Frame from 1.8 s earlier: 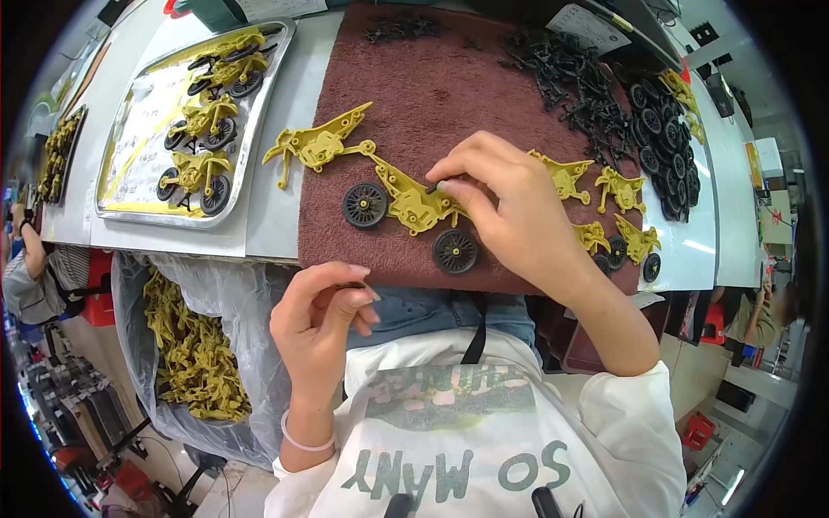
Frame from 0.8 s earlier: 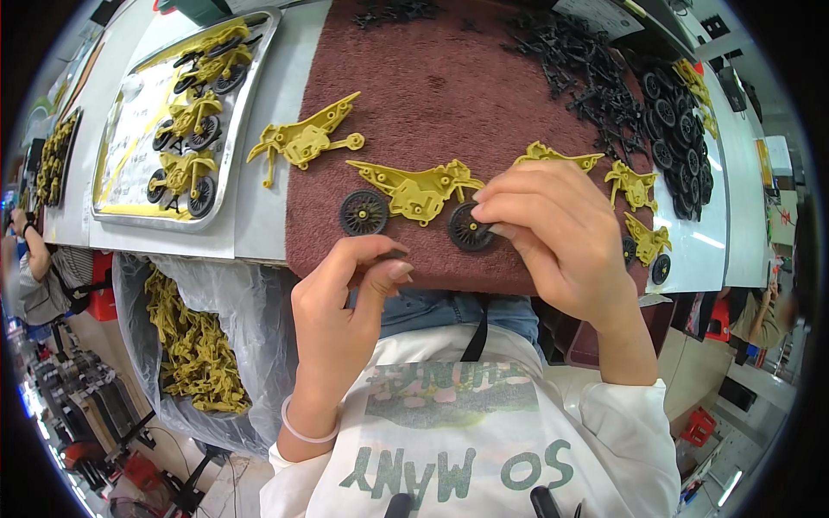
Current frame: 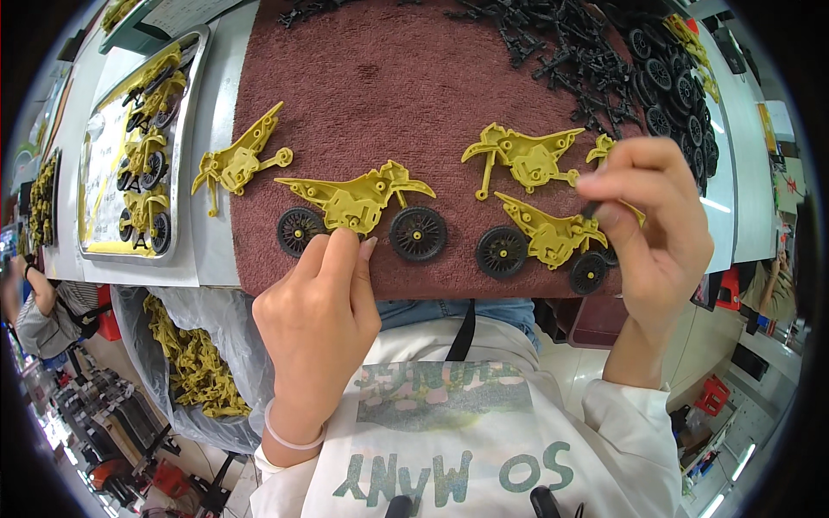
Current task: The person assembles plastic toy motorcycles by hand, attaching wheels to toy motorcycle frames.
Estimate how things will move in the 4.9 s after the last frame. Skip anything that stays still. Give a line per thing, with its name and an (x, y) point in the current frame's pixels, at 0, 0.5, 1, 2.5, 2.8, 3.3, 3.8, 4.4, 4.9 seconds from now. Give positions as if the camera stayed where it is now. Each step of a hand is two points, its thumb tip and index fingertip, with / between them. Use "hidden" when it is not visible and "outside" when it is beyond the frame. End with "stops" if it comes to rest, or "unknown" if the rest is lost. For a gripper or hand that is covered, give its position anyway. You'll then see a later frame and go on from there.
yellow motorcycle frame with wheels: (355, 205) (358, 203) (358, 202) (352, 214) (346, 211) (362, 207) (372, 203) (342, 256) (360, 295)
yellow motorcycle half shell: (238, 162) (238, 162) (238, 162) (354, 200) (350, 200) (361, 199) (357, 195) (312, 264) (352, 305)
black toy handlebar: (592, 207) (364, 152) (366, 158) (361, 162) (358, 160) (378, 159) (390, 153) (388, 243) (423, 293)
left hand: (363, 247)/(346, 267) (367, 250)/(357, 259) (368, 248)/(349, 271) (317, 251)/(257, 151) (316, 229)/(321, 171) (325, 232)/(328, 180) (333, 225)/(327, 181) (318, 299)/(292, 229) (325, 346)/(301, 274)
right hand: (595, 205)/(591, 187) (378, 160)/(388, 135) (376, 151)/(376, 131) (400, 214)/(383, 162) (391, 215)/(376, 174) (388, 220)/(395, 159) (387, 210)/(420, 120) (391, 274)/(433, 149) (395, 322)/(389, 243)

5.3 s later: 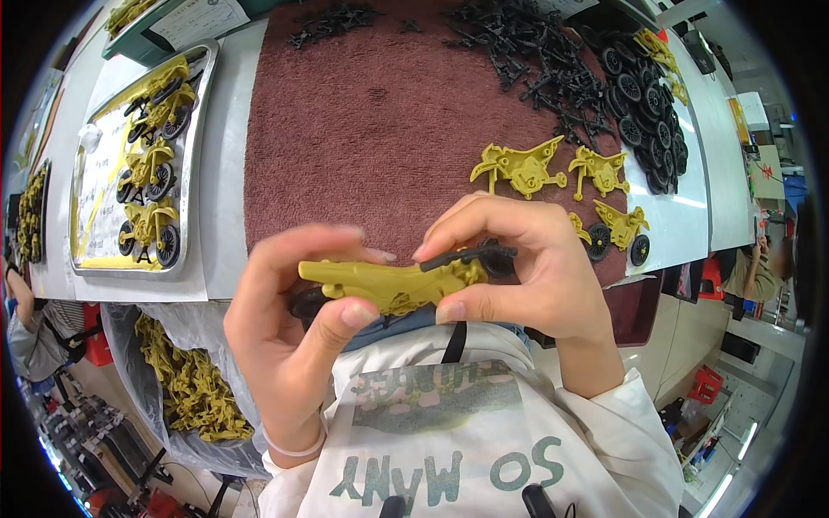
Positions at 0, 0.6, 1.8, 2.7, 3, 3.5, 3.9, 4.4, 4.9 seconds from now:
yellow motorcycle frame with wheels: (395, 285) (455, 295) (346, 275) (120, 249) (100, 231) stops
yellow motorcycle frame with wheels: (583, 233) (583, 233) (583, 233) (583, 233) (529, 241) (458, 232) stops
small black kickstand: hidden hidden hidden hidden hidden hidden hidden (368, 68) (360, 310)
left hand: (383, 303)/(332, 234) (403, 324)/(372, 290) (321, 322)/(305, 253) (113, 232)/(108, 214) (83, 223)/(82, 206) (383, 59)/(386, 48) (407, 40)/(398, 17) (342, 71)/(352, 66) (346, 306)/(337, 300)
right hand: (435, 314)/(426, 257) (430, 314)/(408, 260) (390, 363)/(368, 194) (530, 230)/(529, 177) (534, 270)/(534, 221) (485, 256)/(488, 199) (593, 195)/(600, 158) (527, 95)/(526, 86) (547, 225)/(518, 201)

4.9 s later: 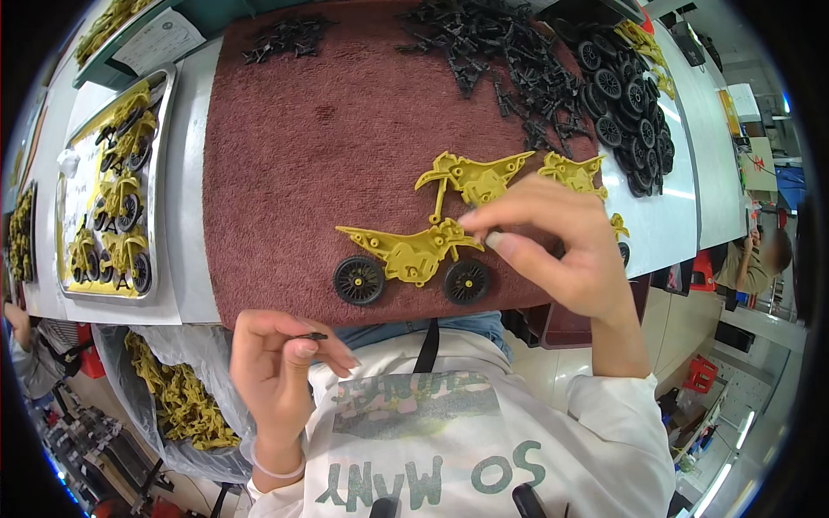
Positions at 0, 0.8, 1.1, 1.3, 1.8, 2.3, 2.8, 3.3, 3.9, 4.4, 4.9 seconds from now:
yellow motorcycle frame with wheels: (412, 255) (328, 274) (327, 274) (326, 269) (327, 271) (329, 268) (331, 265) (328, 266) (328, 276) (331, 284) (340, 283)
yellow motorcycle half shell: (479, 179) (479, 179) (479, 179) (479, 179) (479, 179) (479, 179) (479, 179) (479, 179) (471, 166) (328, 278) (338, 272)
black toy handlebar: (484, 234) (382, 254) (381, 252) (381, 251) (387, 256) (374, 220) (345, 221) (339, 225) (358, 224) (355, 226) (351, 227)
small black kickstand: (312, 337) (319, 310) (328, 306) (326, 306) (327, 303) hidden hidden hidden (336, 315) (338, 314) (344, 315)
left hand: (304, 330)/(297, 322) (323, 309)/(311, 311) (339, 306)/(322, 314) (339, 304)/(321, 314) (332, 306)/(322, 318) (330, 312)/(323, 325) (326, 322)/(323, 330) (329, 305)/(320, 319) (304, 333)/(281, 338) (303, 303)/(292, 246) (306, 296)/(315, 252)
right hand: (510, 241)/(476, 218) (400, 275)/(367, 232) (394, 268)/(363, 228) (394, 267)/(362, 229) (404, 263)/(369, 224) (403, 214)/(383, 197) (346, 210)/(346, 189) (365, 212)/(382, 183) (483, 174)/(436, 148) (400, 303)/(339, 277) (378, 279)/(363, 260)

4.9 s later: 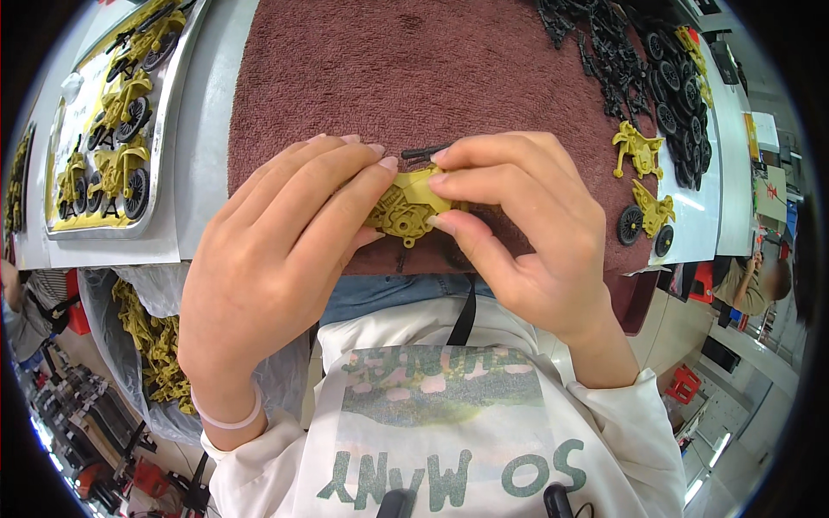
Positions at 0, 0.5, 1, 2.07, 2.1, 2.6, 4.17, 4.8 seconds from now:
yellow motorcycle frame with wheels: (402, 218) (410, 216) (420, 225) (395, 254) (401, 258) (419, 295) (501, 282) hidden
yellow motorcycle half shell: (408, 201) (417, 200) (423, 210) (399, 260) (403, 264) (418, 307) hidden hidden
black toy handlebar: (422, 153) (442, 149) (425, 157) (434, 207) (441, 214) (485, 289) hidden (58, 96)
small black kickstand: (400, 259) (404, 260) (429, 274) hidden hidden hidden (405, 315) hidden
left hand: (356, 231)/(384, 171) (363, 239)/(375, 173) (384, 258)/(372, 200) (382, 284)/(348, 228) (382, 288)/(344, 234) (397, 354)/(349, 276) (415, 319)/(407, 291) unknown
right hand: (452, 217)/(448, 188) (453, 217)/(470, 167) (457, 220)/(468, 169) (444, 255)/(502, 115) (448, 261)/(504, 115) (464, 330)/(469, 236) (447, 332)/(449, 269) (477, 284)/(483, 231)

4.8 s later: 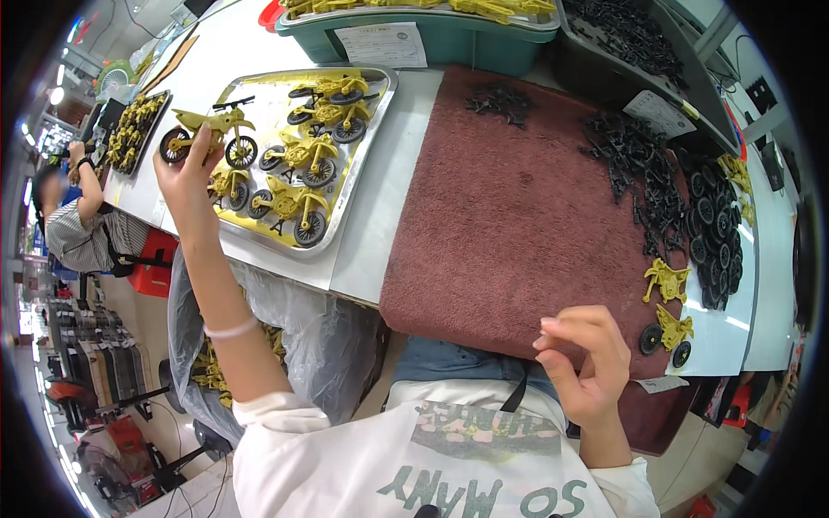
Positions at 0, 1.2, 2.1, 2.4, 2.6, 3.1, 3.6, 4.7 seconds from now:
yellow motorcycle frame with wheels: (210, 129) (251, 141) stops
yellow motorcycle frame with wheels: (671, 329) (637, 328) (607, 315) stops
black toy handlebar: hidden hidden hidden hidden (583, 144) (562, 143) (616, 183) (611, 212)
left hand: (204, 126)/(186, 126) (242, 117)/(231, 102) (590, 195)/(595, 173) (576, 182)/(592, 160) (566, 174)/(583, 156) (558, 147)/(564, 124) (600, 183)/(616, 157) (504, 95)/(501, 94)
right hand: (532, 355)/(543, 323) (634, 336)/(646, 313) (651, 305)/(658, 292) (684, 297)/(692, 285) (681, 295)/(688, 281) (679, 299)/(684, 285) (673, 292)/(677, 279) (602, 195)/(609, 187)

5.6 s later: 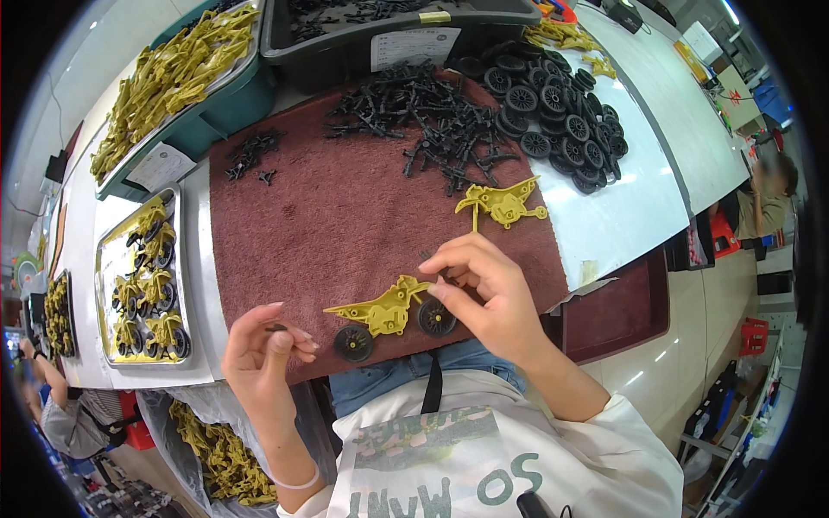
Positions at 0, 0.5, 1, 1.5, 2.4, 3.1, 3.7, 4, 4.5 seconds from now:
yellow motorcycle frame with wheels: (386, 312) (384, 303) (384, 303) (384, 303) (387, 298) (384, 296) (387, 293) (392, 289) (379, 296)
yellow motorcycle half shell: (503, 203) (503, 203) (503, 203) (503, 203) hidden hidden (495, 211) (489, 195) (416, 285)
black toy handlebar: (434, 269) (484, 245) (496, 261) (493, 269) (400, 258) (391, 262) (404, 260) (405, 254) (390, 265)
small black kickstand: (277, 328) (417, 372) (402, 352) (388, 332) hidden hidden hidden hidden hidden
left hand: (286, 326)/(281, 315) (407, 374)/(404, 367) (380, 351)/(369, 353) (391, 341)/(376, 357) (393, 335)/(387, 345) (394, 334)/(388, 347) (377, 341)/(387, 319) (387, 341)/(389, 315) (410, 320)/(388, 282)
right hand: (440, 288)/(429, 272) (493, 256)/(470, 240) (491, 268)/(486, 255) (488, 280)/(482, 264) (412, 272)/(405, 243) (420, 258)/(406, 234) (510, 232)/(505, 202) (522, 201)/(497, 179) (433, 309)/(423, 255)

